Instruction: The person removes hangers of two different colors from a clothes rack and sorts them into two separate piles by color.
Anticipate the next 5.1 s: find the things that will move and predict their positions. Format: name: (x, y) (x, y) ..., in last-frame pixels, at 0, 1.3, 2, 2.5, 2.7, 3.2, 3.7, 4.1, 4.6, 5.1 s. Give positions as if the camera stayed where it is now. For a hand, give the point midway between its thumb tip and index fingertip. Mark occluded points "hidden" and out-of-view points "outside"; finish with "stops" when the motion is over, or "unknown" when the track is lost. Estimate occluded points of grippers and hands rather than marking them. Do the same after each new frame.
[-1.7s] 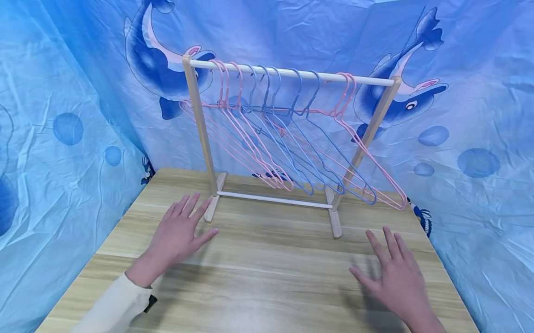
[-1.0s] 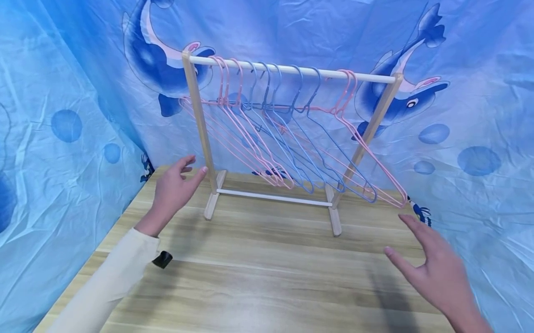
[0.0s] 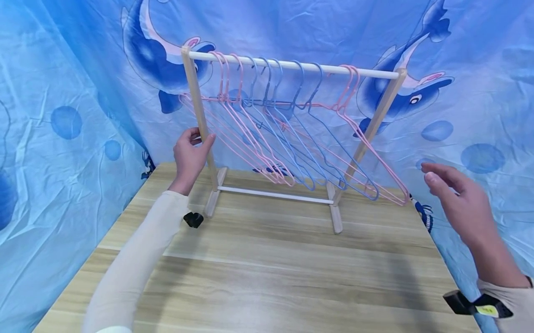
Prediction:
pink hanger: (340, 136) (340, 136) (343, 135) (350, 132) (355, 129) (371, 130) (389, 146) (396, 162) (400, 184) (399, 207)
right hand: (425, 171) (374, 149) (375, 147) (384, 141) (390, 138) (407, 142) (428, 160) (443, 176) (450, 193) (449, 216)

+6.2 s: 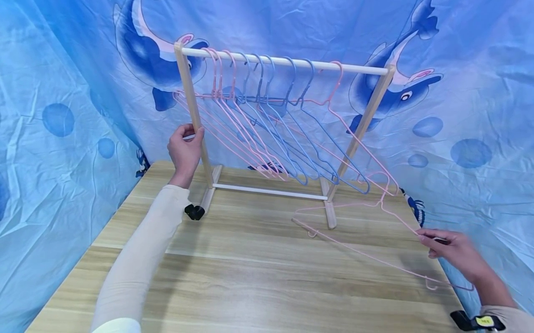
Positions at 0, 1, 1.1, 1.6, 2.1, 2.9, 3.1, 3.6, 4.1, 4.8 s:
pink hanger: (377, 228) (361, 242) (361, 242) (359, 246) stops
right hand: (415, 238) (401, 247) (400, 248) (394, 251) (393, 249) (420, 191) (418, 174) (383, 140) (358, 136) (354, 134)

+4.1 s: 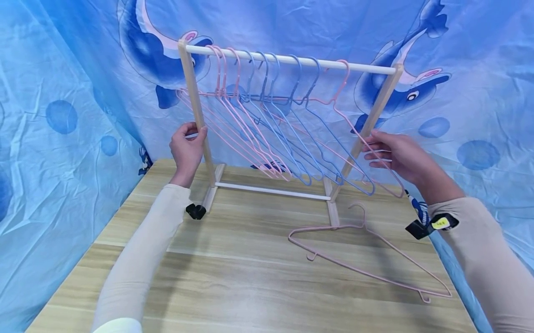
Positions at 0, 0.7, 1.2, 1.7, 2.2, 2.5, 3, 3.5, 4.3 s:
pink hanger: (333, 130) (335, 130) (342, 125) (360, 125) (379, 142) (381, 157) (383, 175) (386, 198) (373, 233)
right hand: (364, 136) (360, 135) (368, 132) (390, 133) (410, 153) (417, 166) (420, 183) (423, 205) (408, 235)

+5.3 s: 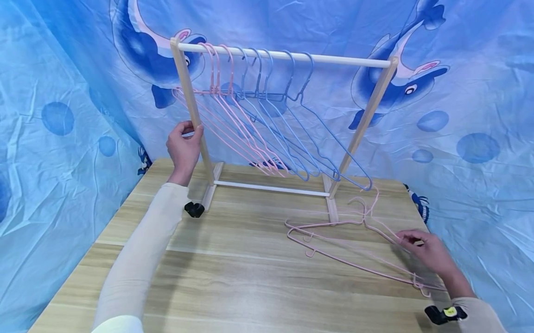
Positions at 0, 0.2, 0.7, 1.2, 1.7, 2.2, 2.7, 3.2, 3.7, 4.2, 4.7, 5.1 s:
blue hanger: (304, 123) (304, 123) (304, 123) (304, 123) (304, 123) (304, 123) (304, 123) (304, 124) (306, 124) (315, 119) (333, 130) (339, 151)
right hand: (398, 242) (396, 243) (391, 245) (393, 235) (399, 191) (377, 151) (341, 131) (324, 130) (327, 130) (342, 123) (363, 137) (371, 159)

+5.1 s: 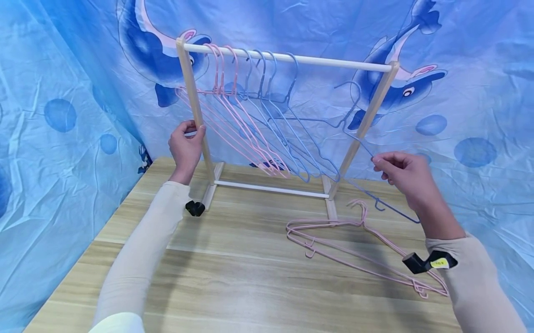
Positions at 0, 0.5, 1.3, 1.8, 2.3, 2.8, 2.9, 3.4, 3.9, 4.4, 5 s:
blue hanger: (340, 152) (342, 170) (336, 188) (323, 204) (285, 211) (248, 219) (242, 220) (217, 227) (208, 229) (202, 236) (204, 236)
right hand: (371, 160) (372, 181) (362, 190) (346, 203) (312, 207) (273, 211) (266, 211) (241, 217) (232, 220) (228, 223) (229, 226)

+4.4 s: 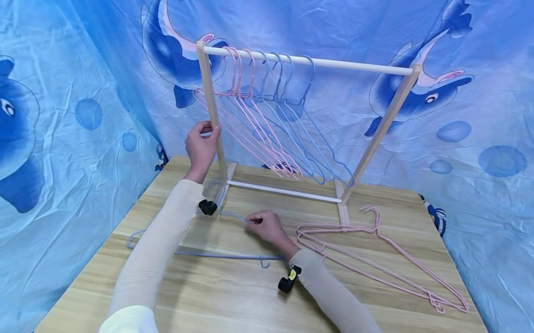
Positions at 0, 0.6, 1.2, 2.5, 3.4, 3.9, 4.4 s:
right hand: (239, 225) (240, 228) (247, 224) (351, 173) (325, 131) (315, 130) (319, 127)

